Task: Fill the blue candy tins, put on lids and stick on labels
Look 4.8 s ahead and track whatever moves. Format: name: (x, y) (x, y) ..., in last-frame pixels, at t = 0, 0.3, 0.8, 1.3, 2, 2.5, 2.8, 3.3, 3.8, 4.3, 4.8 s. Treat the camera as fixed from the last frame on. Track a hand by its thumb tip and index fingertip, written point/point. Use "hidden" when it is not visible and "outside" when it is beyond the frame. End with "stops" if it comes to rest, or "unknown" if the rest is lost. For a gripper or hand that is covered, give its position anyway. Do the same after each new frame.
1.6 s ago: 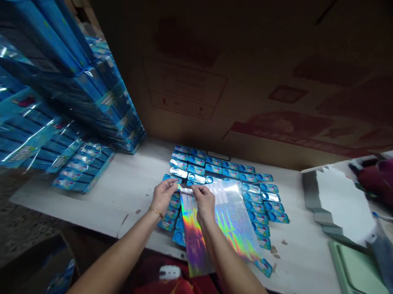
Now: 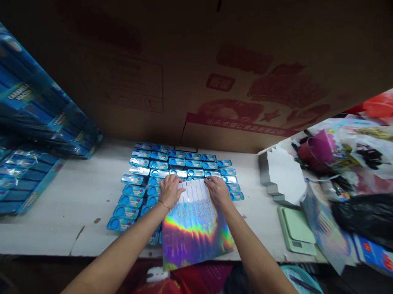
holographic label strip: hidden (215, 189) (150, 197) (127, 191) (135, 191) stops
holographic label strip: hidden hidden hidden hidden hidden hidden hidden (220, 189) (180, 209) (121, 207) (127, 202)
left hand: (185, 189)/(183, 183) (186, 189)/(184, 183) (141, 195)/(143, 189) (120, 188)/(119, 184) (184, 194)/(185, 182) (194, 193)/(194, 181) (195, 192)/(194, 181) (194, 193)/(193, 181) (161, 210)/(170, 195) (107, 206)/(114, 205) (115, 201)/(120, 200)
right hand: (206, 184)/(202, 180) (217, 189)/(214, 191) (158, 194)/(159, 198) (134, 191)/(135, 193) (211, 185)/(207, 178) (216, 185)/(213, 183) (214, 183)/(211, 177) (226, 190)/(224, 190) (185, 210)/(187, 213) (123, 207)/(126, 213) (128, 203)/(131, 206)

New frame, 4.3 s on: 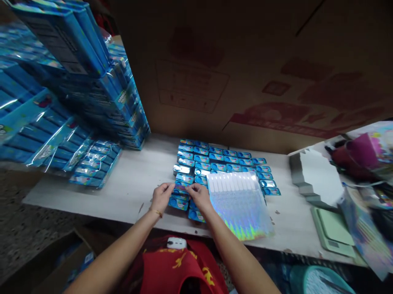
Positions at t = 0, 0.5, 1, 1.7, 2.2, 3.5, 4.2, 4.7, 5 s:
holographic label strip: hidden hidden hidden hidden (269, 182) (181, 201) (177, 194) stops
left hand: (175, 184)/(176, 185) (174, 183)/(174, 183) (180, 179)/(180, 175) (236, 189)/(233, 173) (237, 190)/(233, 173) (173, 193)/(175, 191) (169, 188)/(169, 184) stops
right hand: (188, 186)/(189, 191) (185, 185)/(185, 188) (198, 193)/(193, 186) (259, 176)/(253, 170) (274, 181)/(270, 182) (190, 203)/(191, 205) (185, 195)/(184, 198) (186, 194)/(185, 198) (186, 194)/(187, 196)

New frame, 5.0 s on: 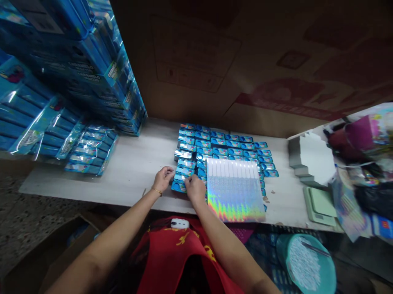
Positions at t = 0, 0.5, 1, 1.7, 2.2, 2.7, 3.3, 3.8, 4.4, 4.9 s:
holographic sticker sheet: (235, 189) (235, 189) (236, 193) (266, 206) (293, 209) (316, 208) (323, 221) (275, 200) (250, 186) (245, 186)
left hand: (173, 174)/(173, 171) (179, 175)/(178, 170) (214, 181)/(207, 167) (256, 195)/(247, 177) (279, 196)/(265, 181) (305, 202)/(303, 197) (335, 203)/(320, 192) (264, 176)/(255, 179) (225, 176)/(224, 175) (221, 171)/(220, 172)
right hand: (188, 179)/(189, 181) (217, 183)/(213, 176) (259, 181)/(263, 173) (303, 187)/(296, 180) (346, 197)/(340, 187) (358, 205)/(365, 187) (349, 213)/(333, 208) (316, 178)/(312, 182) (225, 178)/(218, 172) (224, 173)/(220, 165)

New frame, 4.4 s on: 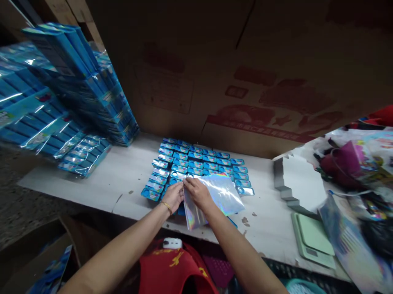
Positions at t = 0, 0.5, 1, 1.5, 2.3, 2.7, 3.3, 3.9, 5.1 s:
holographic sticker sheet: (214, 198) (209, 197) (206, 197) (206, 195) stops
holographic label strip: hidden hidden (183, 187) (162, 194) (145, 193) (146, 195) (135, 193) stops
holographic label strip: hidden hidden hidden hidden hidden hidden hidden (192, 182) (161, 205)
blue candy tin: (155, 187) (155, 187) (155, 187) (155, 187) (155, 187) (155, 187) (155, 187) (150, 186) (137, 183)
blue candy tin: (158, 180) (158, 180) (158, 180) (158, 180) (158, 180) (158, 180) (158, 180) (153, 179) (143, 176)
blue candy tin: (161, 172) (161, 172) (161, 172) (161, 172) (161, 172) (161, 172) (161, 172) (157, 172) (147, 168)
left hand: (185, 183)/(185, 183) (183, 179)/(184, 180) (182, 176)/(183, 178) (155, 192)/(158, 185) (141, 189)/(142, 184) (143, 185)/(144, 180) (180, 177)/(181, 180) (173, 179)/(173, 170) (157, 200)/(157, 195)
right hand: (187, 187)/(182, 181) (187, 181)/(184, 174) (191, 186)/(189, 187) (169, 192)/(169, 196) (153, 195)/(154, 195) (160, 198)/(157, 190) (188, 178)/(186, 173) (203, 187)/(200, 188) (168, 206)/(167, 210)

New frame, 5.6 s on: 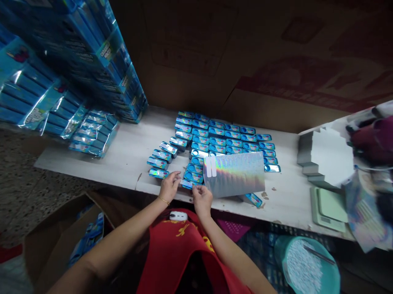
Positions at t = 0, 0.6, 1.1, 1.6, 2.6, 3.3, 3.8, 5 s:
holographic sticker sheet: (235, 174) (235, 174) (235, 174) (235, 174) (235, 174) (243, 177) (239, 174) (239, 174)
holographic label strip: hidden hidden hidden hidden hidden hidden (206, 177) (189, 175)
blue candy tin: (157, 163) (157, 163) hidden hidden (148, 159) (155, 161) stops
blue candy tin: (162, 155) (162, 155) (151, 160) (151, 158) (151, 152) (155, 153) stops
blue candy tin: (183, 127) (183, 127) (173, 126) (163, 125) stops
left hand: (180, 180)/(181, 173) (177, 177)/(180, 170) (175, 153)/(172, 139) (165, 153)/(156, 139) (177, 170)/(178, 155) (223, 160)/(221, 161) (198, 171)/(199, 166) (184, 171)/(182, 166)
right hand: (195, 186)/(193, 189) (195, 195)/(190, 185) (175, 139)/(181, 128) (154, 136)/(160, 125) (209, 124)/(208, 115) (237, 166)/(230, 162) (218, 178)/(214, 179) (198, 177)/(196, 178)

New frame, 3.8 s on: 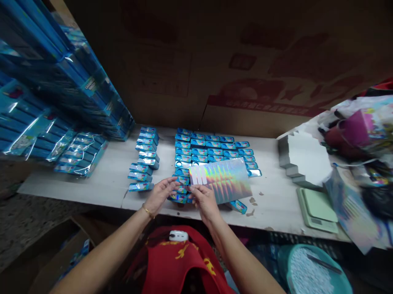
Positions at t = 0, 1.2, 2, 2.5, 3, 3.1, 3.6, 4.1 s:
holographic label strip: (183, 187) (172, 187) hidden hidden hidden hidden hidden hidden
holographic label strip: hidden hidden hidden (212, 173) (180, 184) (175, 185) (175, 180) hidden
left hand: (174, 181)/(177, 178) (166, 184)/(165, 179) (194, 171)/(193, 164) (198, 168)/(199, 168) (173, 184)/(174, 177) (169, 183)/(169, 177) (169, 177)/(169, 172) (185, 173)/(184, 164)
right hand: (192, 186)/(190, 189) (179, 188)/(179, 190) (208, 170)/(204, 162) (217, 175)/(215, 176) (188, 180)/(188, 184) (183, 182)/(183, 185) (182, 180)/(182, 181) (197, 180)/(194, 170)

